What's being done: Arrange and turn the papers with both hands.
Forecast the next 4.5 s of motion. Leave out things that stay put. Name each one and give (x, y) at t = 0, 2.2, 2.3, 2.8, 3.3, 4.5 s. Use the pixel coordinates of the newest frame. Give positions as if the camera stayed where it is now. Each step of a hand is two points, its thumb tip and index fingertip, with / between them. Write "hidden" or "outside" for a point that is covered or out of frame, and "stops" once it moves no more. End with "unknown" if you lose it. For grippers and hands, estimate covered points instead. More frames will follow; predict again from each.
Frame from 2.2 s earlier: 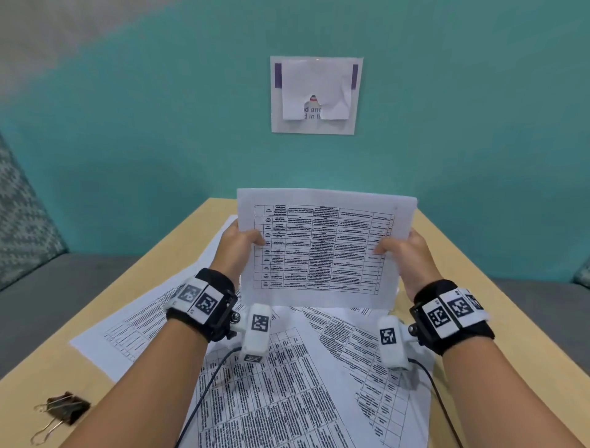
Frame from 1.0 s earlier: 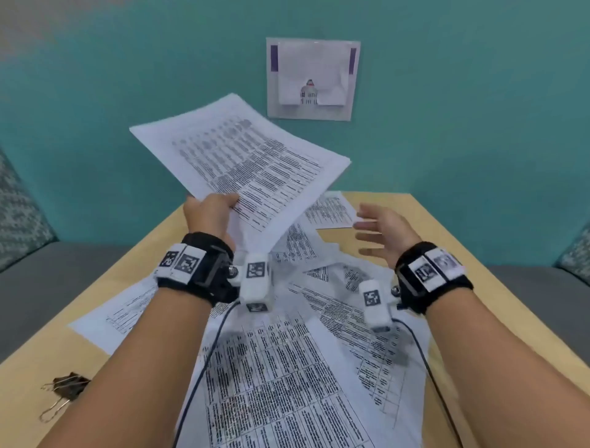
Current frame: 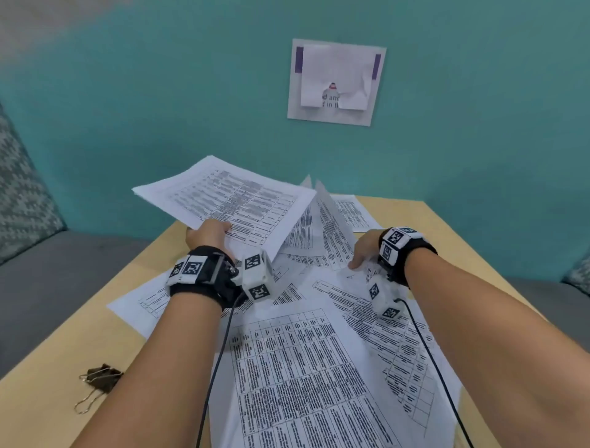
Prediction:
stack of printed papers: (232, 203) (240, 235) (239, 235) (240, 235) (243, 236) (300, 258)
bunch of loose printed sheets: (378, 333) (378, 318) (377, 318) (376, 316) (379, 244) (325, 280)
left hand: (230, 228)/(206, 229) (233, 250)/(234, 257) (236, 252)/(232, 250) (235, 253)/(224, 259) (238, 254)/(219, 259) (264, 271)/(251, 263)
right hand: (345, 255)/(365, 263) (357, 256)/(369, 268) (358, 269)/(376, 273) (358, 271)/(381, 256) (415, 225)/(442, 227) (373, 263)/(380, 259)

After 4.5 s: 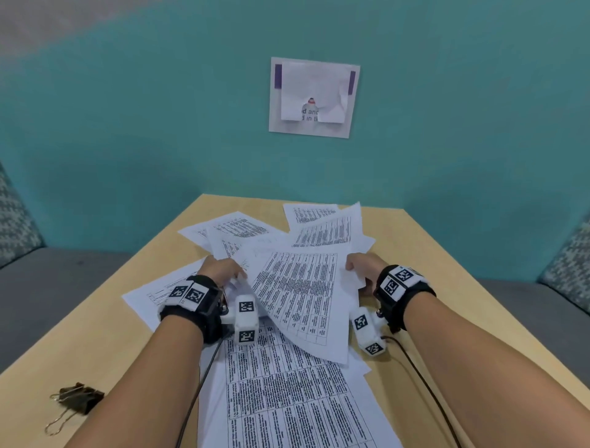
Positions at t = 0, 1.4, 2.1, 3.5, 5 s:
stack of printed papers: (281, 268) (293, 260) (291, 227) (306, 211) (304, 214)
left hand: (245, 282)/(233, 274) (249, 266)/(249, 235) (241, 241)/(237, 199) (259, 224)/(256, 210) (263, 217)/(249, 201)
right hand: (352, 270)/(358, 267) (333, 270)/(328, 273) (340, 246)/(331, 246) (352, 237)/(359, 222) (381, 214)/(367, 213)

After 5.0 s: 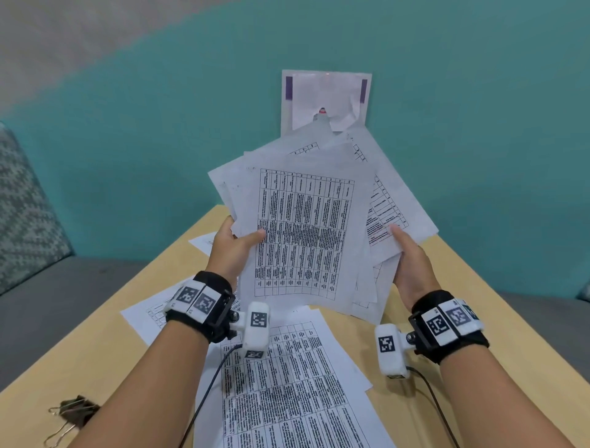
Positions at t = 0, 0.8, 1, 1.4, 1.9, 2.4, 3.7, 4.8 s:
stack of printed papers: (309, 226) (306, 229) (307, 229) (314, 245) (315, 234) (316, 221) (341, 227) (319, 222)
left hand: (267, 230)/(254, 213) (237, 215)/(245, 218) (242, 224)/(247, 218) (251, 237)/(255, 219) (264, 241)/(251, 213) (265, 239)/(251, 214) (260, 250)/(270, 240) (277, 244)/(265, 224)
right hand: (389, 226)/(375, 225) (385, 224)/(379, 225) (382, 235)/(379, 234) (387, 229)/(382, 235) (374, 239)/(375, 227) (370, 241)/(386, 220) (384, 243)/(389, 239) (375, 225)/(380, 219)

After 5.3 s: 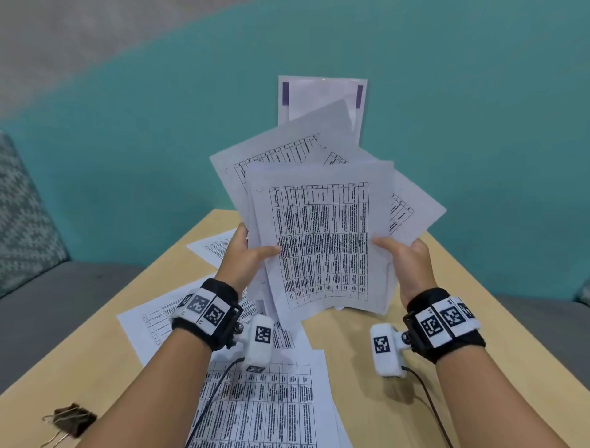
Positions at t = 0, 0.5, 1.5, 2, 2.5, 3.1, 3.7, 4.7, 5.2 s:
stack of printed papers: (323, 231) (324, 232) (280, 201) (318, 197) (326, 234) (323, 251) (323, 254) (321, 251) (298, 235)
left hand: (285, 243)/(267, 222) (279, 253)/(270, 230) (259, 222)/(222, 232) (258, 213)/(265, 214) (265, 251)/(261, 234) (240, 217)/(241, 218) (240, 253)/(243, 241) (265, 240)/(263, 221) (240, 234)/(238, 216)
right hand: (373, 238)/(378, 226) (397, 224)/(386, 219) (363, 225)/(355, 240) (357, 236)/(357, 233) (382, 241)/(379, 230) (370, 251)/(374, 239) (375, 256)/(374, 242) (395, 216)/(386, 212) (427, 214)/(418, 209)

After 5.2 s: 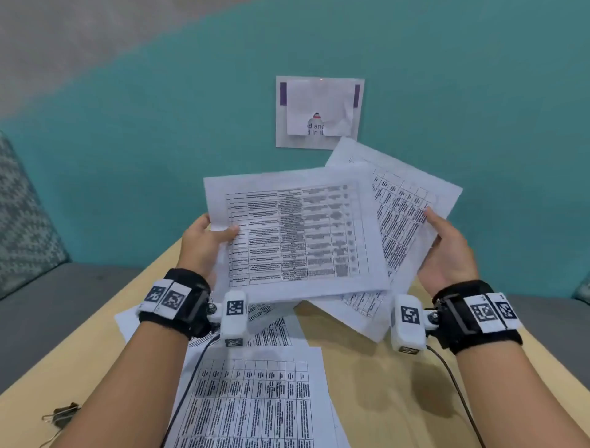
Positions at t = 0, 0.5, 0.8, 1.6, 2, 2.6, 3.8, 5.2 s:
stack of printed papers: (295, 235) (246, 213) (227, 214) (325, 234) (349, 224) (353, 238) (328, 246) (354, 195)
left hand: (238, 234)/(235, 216) (204, 232)/(196, 223) (192, 237)/(183, 228) (258, 246)/(255, 227) (268, 227)/(277, 223) (290, 224)/(285, 218) (275, 237)/(269, 212) (283, 225)/(255, 218)
right hand: (423, 212)/(415, 208) (388, 240)/(393, 235) (393, 233)/(405, 231) (355, 244)/(353, 245) (379, 228)/(374, 229) (373, 227)/(386, 208) (372, 246)/(370, 223) (368, 223)/(378, 208)

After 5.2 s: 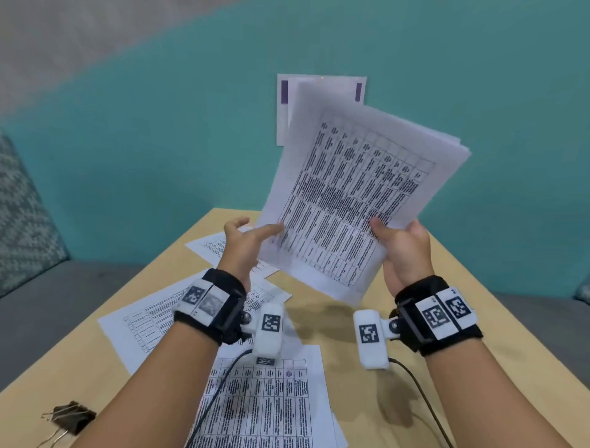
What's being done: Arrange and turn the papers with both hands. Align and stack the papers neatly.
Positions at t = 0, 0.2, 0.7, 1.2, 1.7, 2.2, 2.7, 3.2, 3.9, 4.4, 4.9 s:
stack of printed papers: (355, 194) (360, 184) (252, 198) (183, 241) (193, 258) (203, 263) (211, 266) (210, 266) (188, 240) (191, 249) (188, 253)
printed sheet with table: (260, 408) (260, 408) (260, 408) (265, 440) (285, 396) (295, 362) (264, 368) (275, 363) (312, 330) (285, 295) (314, 344)
left hand: (284, 224)/(255, 217) (279, 215)/(275, 210) (212, 247)/(188, 233) (168, 298)/(151, 294) (186, 305)/(180, 307) (195, 307)/(191, 307) (204, 312)/(195, 312) (204, 313)/(200, 310) (186, 293)/(185, 293) (190, 287)/(179, 293) (186, 300)/(179, 299)
right hand: (370, 222)/(380, 207) (372, 220)/(387, 209) (283, 250)/(298, 241) (265, 416)/(303, 339) (304, 360)/(330, 324) (342, 335)/(354, 334) (290, 338)/(302, 329) (282, 325)/(300, 323) (311, 299)/(332, 291) (276, 269)/(293, 256) (303, 304)/(320, 280)

